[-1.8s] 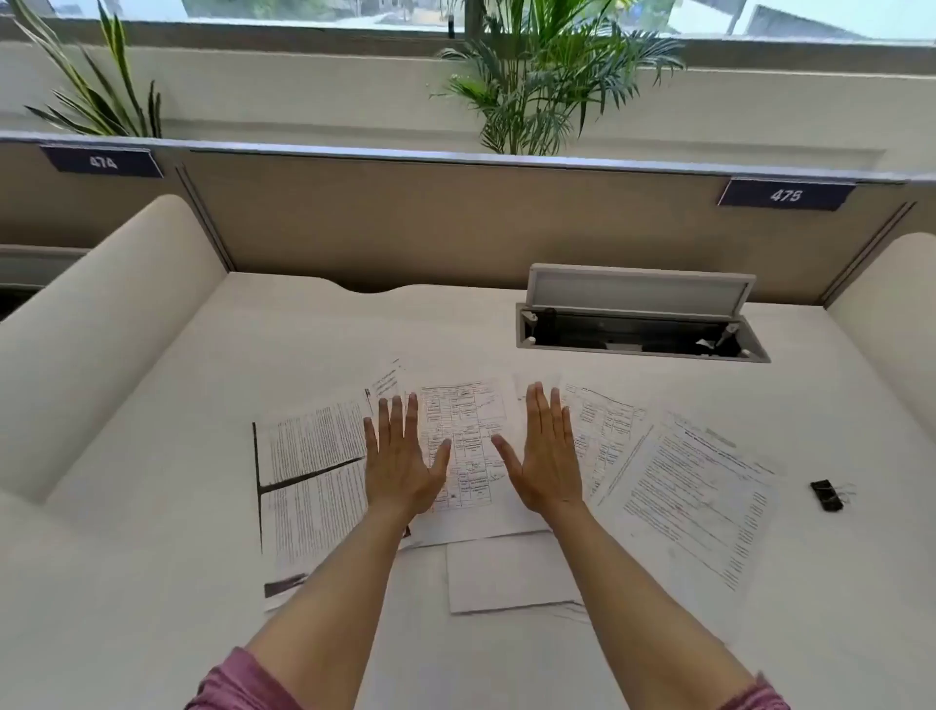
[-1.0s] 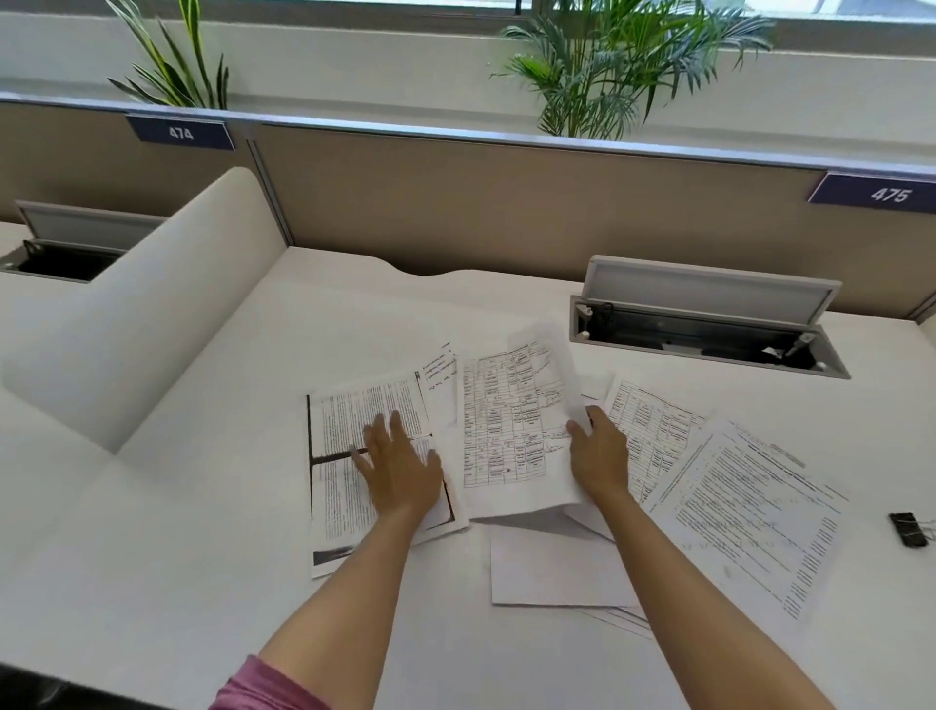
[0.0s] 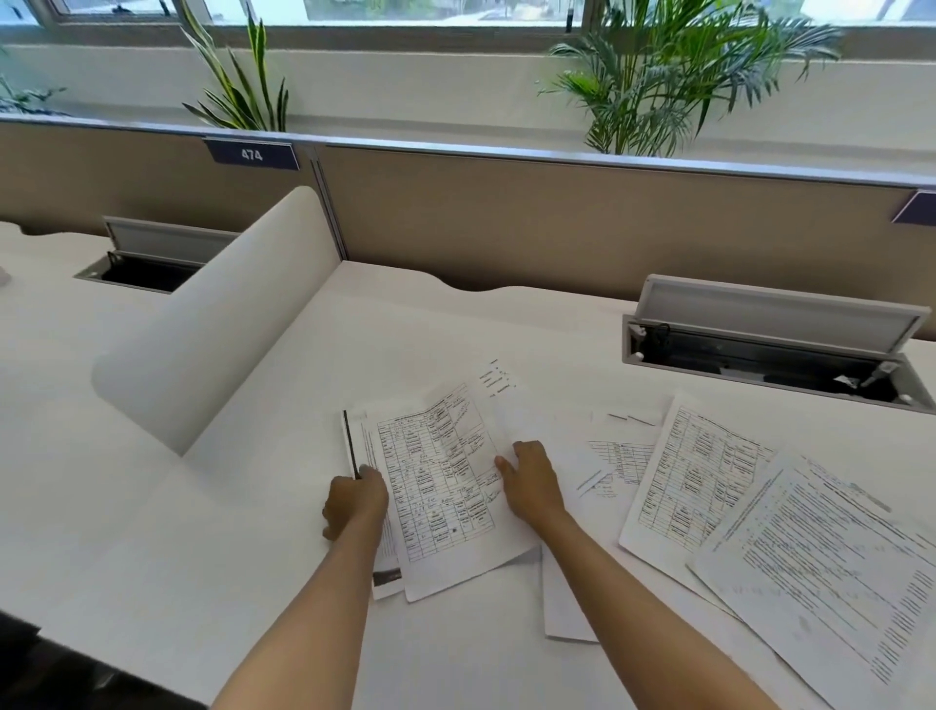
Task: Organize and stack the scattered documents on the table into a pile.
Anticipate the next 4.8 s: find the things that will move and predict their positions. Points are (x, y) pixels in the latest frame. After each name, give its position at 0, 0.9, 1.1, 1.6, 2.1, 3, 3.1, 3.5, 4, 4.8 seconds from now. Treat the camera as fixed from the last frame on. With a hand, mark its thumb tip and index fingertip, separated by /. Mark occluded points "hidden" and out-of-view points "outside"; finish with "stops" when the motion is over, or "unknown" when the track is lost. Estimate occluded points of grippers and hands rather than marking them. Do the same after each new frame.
printed table form: (446, 487) (419, 487) (416, 487) (475, 452) (565, 477) (578, 506) (577, 506) (550, 504) hidden hidden
creased sheet with a few text lines: (512, 403) (513, 442) (519, 443) (635, 435) (830, 529) (871, 557) (873, 537) (721, 493) (623, 521) (606, 506)
printed text list sheet: (822, 568) (822, 568) (822, 568) (822, 568) (822, 568) (759, 591) (755, 566) hidden hidden hidden
printed table form: (699, 480) (699, 480) (699, 480) (699, 480) (699, 480) (699, 480) (699, 480) (699, 480) (699, 480) (730, 509)
left hand: (369, 468)/(363, 490) (381, 482)/(373, 477) (376, 473)/(372, 470) (442, 443)/(436, 437) (532, 459)/(525, 453) (541, 480)/(540, 476) (540, 480)/(538, 477) (538, 473)/(538, 477) (561, 485)/(548, 473) (542, 501)/(531, 480)
right hand: (500, 455)/(512, 449) (518, 448)/(556, 407) (532, 429)/(551, 408) (679, 449)/(677, 467) (875, 579)/(876, 593) (921, 601)/(921, 601) (909, 585)/(900, 585) (751, 519)/(752, 517) (649, 515)/(658, 493) (772, 529)/(823, 532)

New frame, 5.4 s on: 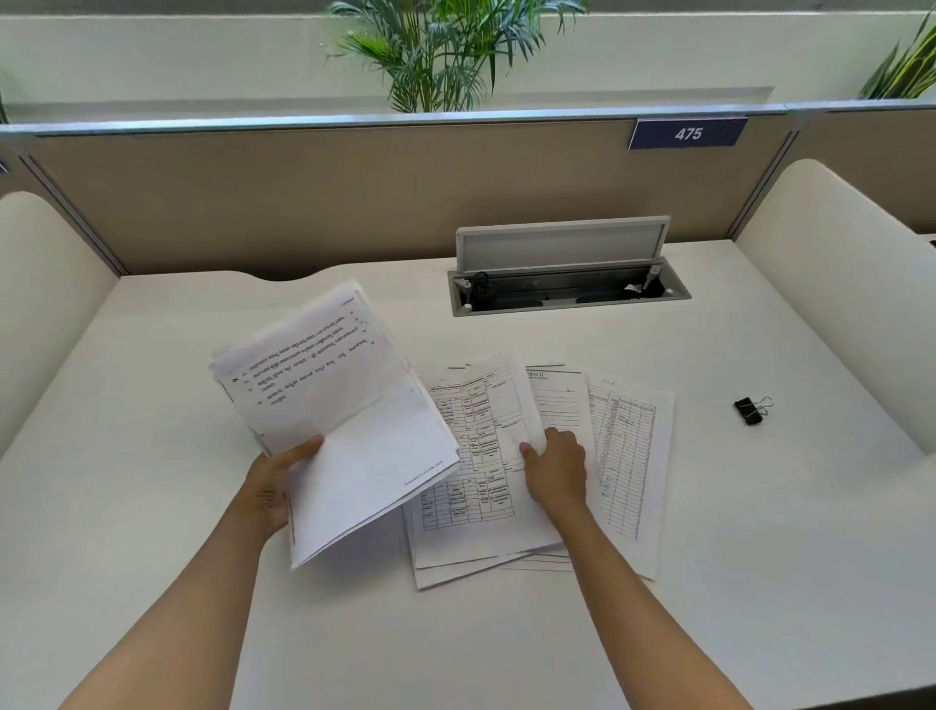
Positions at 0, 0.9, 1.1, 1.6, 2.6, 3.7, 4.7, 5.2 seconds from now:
creased sheet with a few text lines: (339, 422) (360, 455) (382, 468) (342, 490) hidden hidden hidden hidden
printed table form: (475, 461) (552, 399) (588, 377) (429, 439) (363, 437) (392, 384) (388, 388) (388, 391)
blank white sheet: (465, 568) (495, 445) (528, 389) (404, 546) hidden hidden hidden hidden
left hand: (325, 443)/(324, 430) (334, 472)/(329, 456) (354, 476)/(345, 462) (338, 439)/(340, 451) (365, 444)/(362, 426) (386, 354)/(372, 337) (380, 348)/(367, 338) (386, 368)/(378, 352)
right hand: (524, 444)/(542, 436) (595, 425)/(602, 415) (603, 414)/(613, 406) (491, 437)/(503, 419) (433, 424)/(452, 403) (447, 373)/(460, 344) (439, 370)/(481, 322) (448, 388)/(459, 353)

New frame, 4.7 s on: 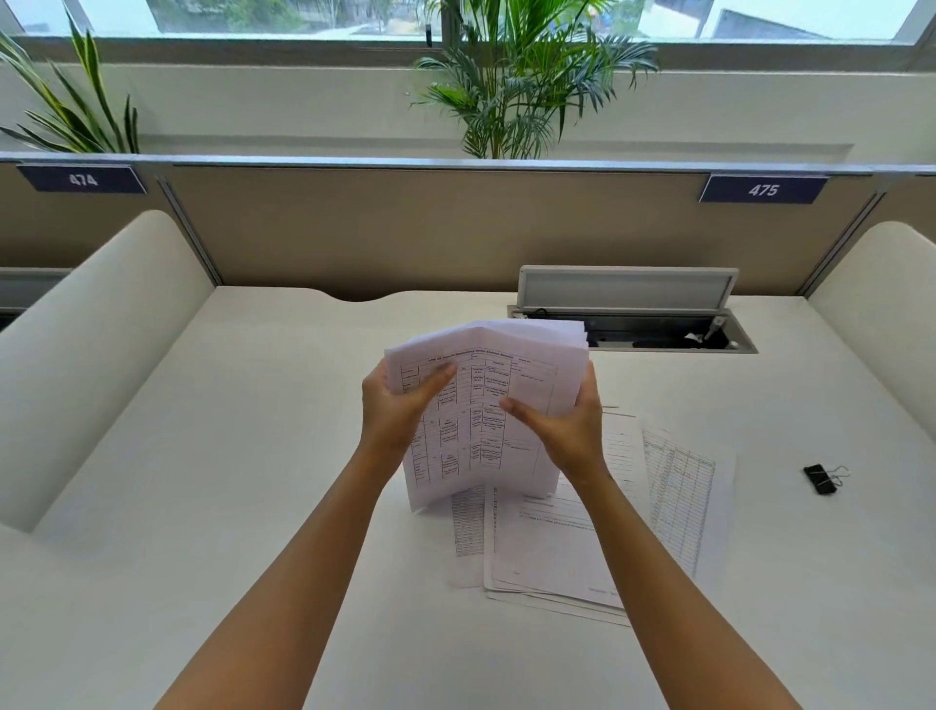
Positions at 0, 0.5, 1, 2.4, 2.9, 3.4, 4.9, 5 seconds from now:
printed table form: (486, 410) (485, 417) (484, 420) (418, 497) (413, 513) (412, 515) hidden hidden
lined application form: (559, 524) (559, 524) (559, 524) (579, 500) (580, 499) (548, 497) (423, 504) (418, 510)
left hand: (451, 372)/(439, 362) (455, 392)/(448, 377) (464, 413)/(453, 392) (398, 491)/(391, 479) (393, 502)/(386, 489) (392, 502)/(384, 490) (383, 461)/(384, 477) (394, 490)/(386, 487)
right hand: (505, 399)/(548, 357) (510, 418)/(523, 385) (507, 444)/(518, 407) (590, 496)/(664, 477) (599, 497)/(653, 471) (562, 498)/(614, 471) (466, 497)/(488, 455) (455, 505)/(481, 451)

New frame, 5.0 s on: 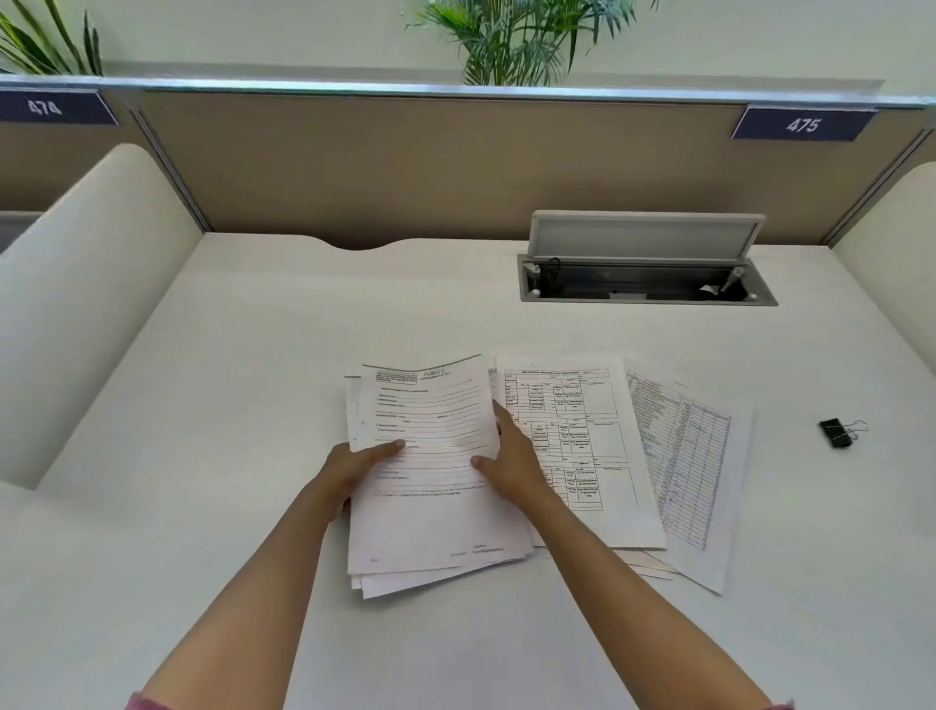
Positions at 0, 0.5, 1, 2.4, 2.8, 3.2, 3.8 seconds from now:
lined application form: (431, 466) (432, 473) (430, 473) (432, 475) (435, 481) (433, 552) hidden
printed table form: (578, 451) (564, 448) (591, 446) (640, 291) (583, 253) (454, 415) (429, 470)
left hand: (406, 446)/(396, 443) (405, 454)/(396, 443) (405, 455)/(395, 443) (406, 456)/(399, 446) (405, 456)/(398, 448) (358, 406)/(377, 434) (403, 447)/(393, 439)
right hand: (468, 460)/(493, 406) (566, 441)/(636, 418) (645, 433)/(663, 438) (700, 313)/(721, 305) (634, 320)/(664, 315) (509, 402)/(527, 382) (459, 444)/(494, 411)

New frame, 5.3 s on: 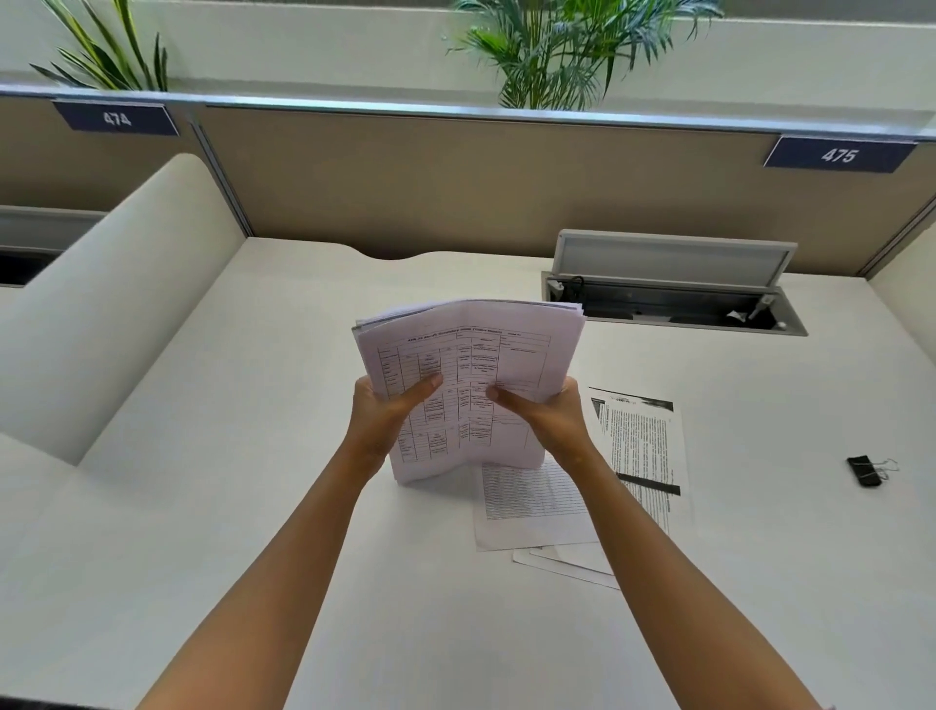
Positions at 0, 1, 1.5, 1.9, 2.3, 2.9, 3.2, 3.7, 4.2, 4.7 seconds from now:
printed table form: (468, 388) (462, 383) (467, 381) (474, 376) (468, 381) (461, 399) (432, 447) (420, 469) (422, 475) (420, 477)
dense spreadsheet page: (529, 495) (529, 495) (529, 495) (529, 495) (529, 495) (529, 495) (537, 448) (529, 452) (600, 477) (600, 488)
text sheet with black bands: (638, 476) (638, 476) (638, 476) (638, 476) (638, 476) (638, 476) (638, 476) (638, 476) (654, 440) (667, 413)
left hand: (441, 379)/(432, 356) (368, 300)/(384, 344) (431, 332)/(421, 332) (442, 365)/(433, 342) (447, 389)/(433, 358) (432, 387)/(426, 370) (408, 432)/(399, 417) (395, 451)/(384, 436) (398, 458)/(385, 444) (398, 458)/(387, 444)
right hand: (491, 395)/(504, 360) (544, 292)/(533, 332) (503, 348)/(544, 319) (497, 378)/(509, 347) (491, 408)/(501, 366) (492, 397)/(496, 390) (544, 426)/(591, 413) (570, 417)/(589, 411) (663, 458)/(676, 470) (648, 465)/(675, 465)

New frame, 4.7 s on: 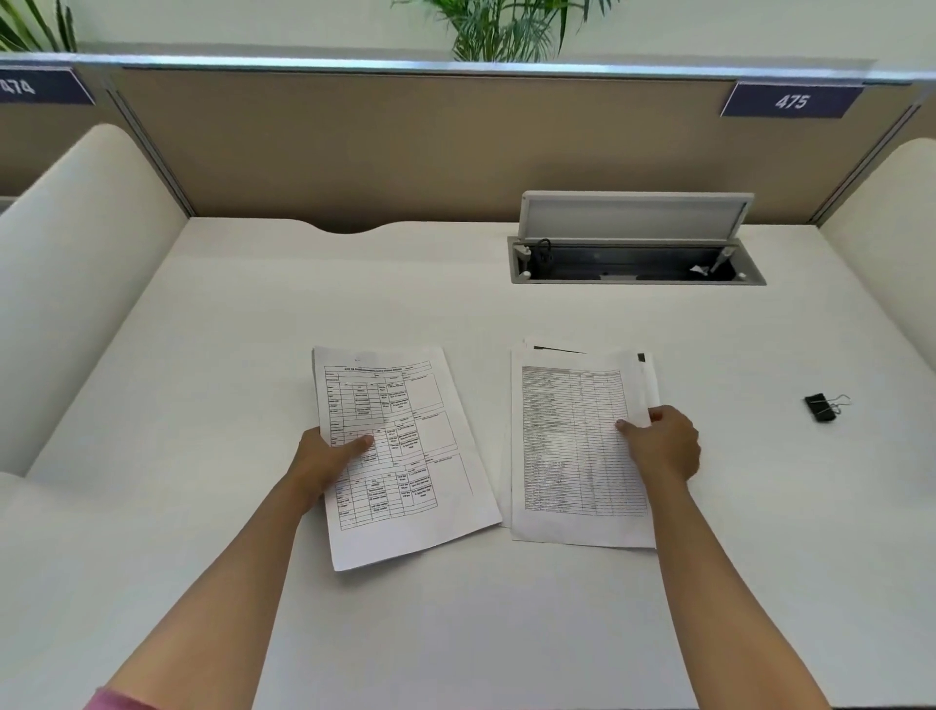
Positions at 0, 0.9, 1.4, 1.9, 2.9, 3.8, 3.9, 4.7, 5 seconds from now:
dense spreadsheet page: (579, 447) (572, 407) (570, 439) (571, 400) (392, 437) (407, 446) (412, 448) (432, 429) hidden
text sheet with black bands: (641, 366) (509, 402) (512, 378) (516, 348) hidden hidden hidden hidden hidden
printed table form: hidden (579, 522) (579, 522) (579, 522) (579, 522) (576, 441) (584, 425) (523, 401) (478, 440)
left hand: (375, 436)/(363, 424) (378, 438)/(371, 422) (379, 436)/(371, 422) (380, 438)/(372, 424) (385, 424)/(374, 417) (386, 437)/(376, 424) (389, 438)/(380, 424) (430, 389)/(427, 407) (423, 378)/(426, 400)
right hand: (623, 421)/(648, 418) (618, 403)/(621, 406) (617, 426)/(643, 418) (633, 380)/(641, 379) (452, 403)/(470, 385) (625, 405)/(647, 404) (645, 382)/(647, 390) (582, 361)/(581, 367) (519, 390)/(536, 373)

